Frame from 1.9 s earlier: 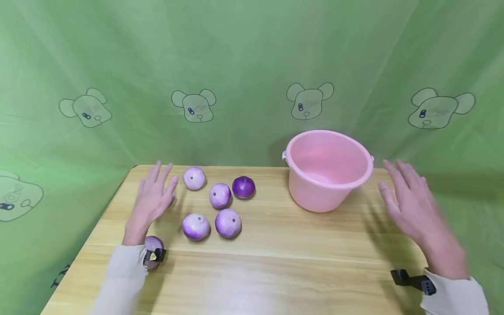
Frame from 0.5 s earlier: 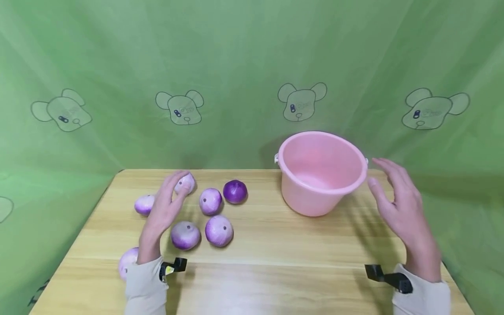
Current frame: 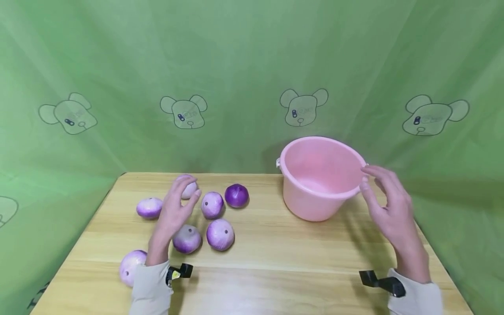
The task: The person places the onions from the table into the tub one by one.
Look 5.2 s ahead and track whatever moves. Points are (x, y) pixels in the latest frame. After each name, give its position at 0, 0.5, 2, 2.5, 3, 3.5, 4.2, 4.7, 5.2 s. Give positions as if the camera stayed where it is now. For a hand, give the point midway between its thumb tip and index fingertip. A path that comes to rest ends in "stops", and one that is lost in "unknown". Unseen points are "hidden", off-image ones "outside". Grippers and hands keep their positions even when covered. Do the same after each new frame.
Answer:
pink plastic bucket: (321, 179) (321, 179) (321, 179) (320, 180) (318, 180) (309, 180) (301, 181) stops
purple and white onion: (213, 206) (213, 206) (213, 206) (210, 206) (210, 206) (210, 206) (208, 204) (207, 202) (205, 199)
left hand: (211, 185) (221, 189) (231, 202) (231, 204) (229, 204) (229, 204) (227, 203) (226, 201) (224, 197)
right hand: (372, 177) (371, 183) (359, 195) (358, 197) (353, 198) (343, 198) (334, 199) stops

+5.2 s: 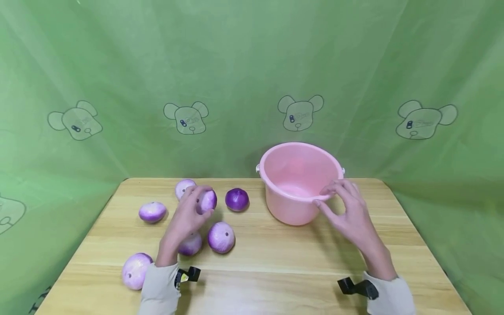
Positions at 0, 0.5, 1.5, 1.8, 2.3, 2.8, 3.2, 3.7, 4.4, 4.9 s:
purple and white onion: (206, 200) (206, 196) (222, 183) (225, 181) (234, 176) (235, 172) (236, 171) (240, 168) (247, 167) (253, 168)
left hand: (225, 200) (225, 194) (240, 182) (243, 181) (252, 174) (252, 171) (252, 170) (253, 167) (259, 167) (266, 169)

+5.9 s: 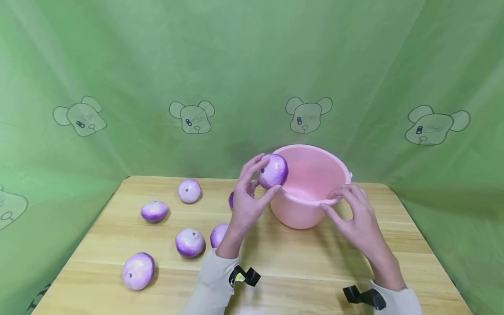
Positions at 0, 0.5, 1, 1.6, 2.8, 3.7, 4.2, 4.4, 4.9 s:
purple and white onion: (272, 171) (284, 169) (291, 171) (293, 177) hidden hidden hidden hidden hidden
left hand: (286, 173) (300, 171) (308, 173) (311, 178) (307, 182) (291, 190) (274, 190) (269, 191) (262, 202)

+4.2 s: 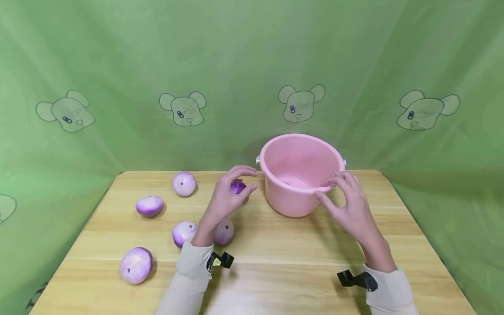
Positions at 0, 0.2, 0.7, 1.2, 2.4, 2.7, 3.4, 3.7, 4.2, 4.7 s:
left hand: (269, 181) (264, 182) (257, 193) (253, 202) (245, 220) (247, 226) (244, 233) (242, 235) (241, 235) (243, 230)

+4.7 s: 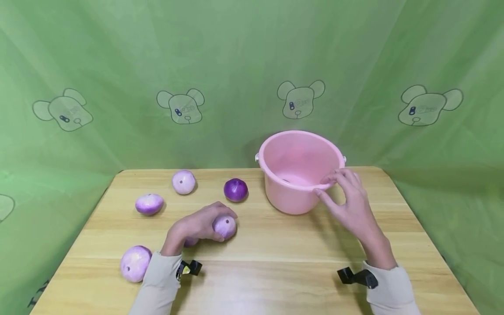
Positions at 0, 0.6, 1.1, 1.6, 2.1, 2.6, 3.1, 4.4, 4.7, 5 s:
purple and white onion: (224, 226) (226, 220) (227, 212) (226, 202) (225, 192) (222, 184) (221, 174) (222, 155) (221, 154) (226, 155)
left hand: (242, 228) (244, 220) (247, 212) (246, 201) (245, 191) (242, 183) (238, 174) (240, 154) stops

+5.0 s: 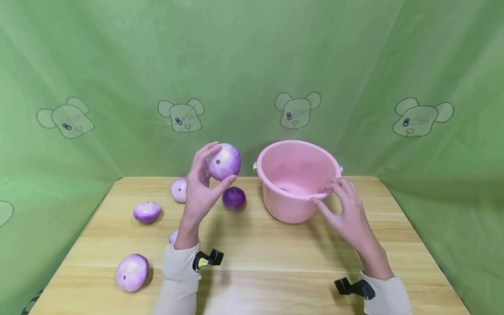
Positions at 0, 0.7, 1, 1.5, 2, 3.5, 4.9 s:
purple and white onion: (224, 162) (230, 163) (238, 165) (244, 167) (251, 167) (272, 165) (284, 172)
left hand: (240, 163) (247, 165) (253, 167) (259, 170) (264, 170) (282, 166) (298, 173)

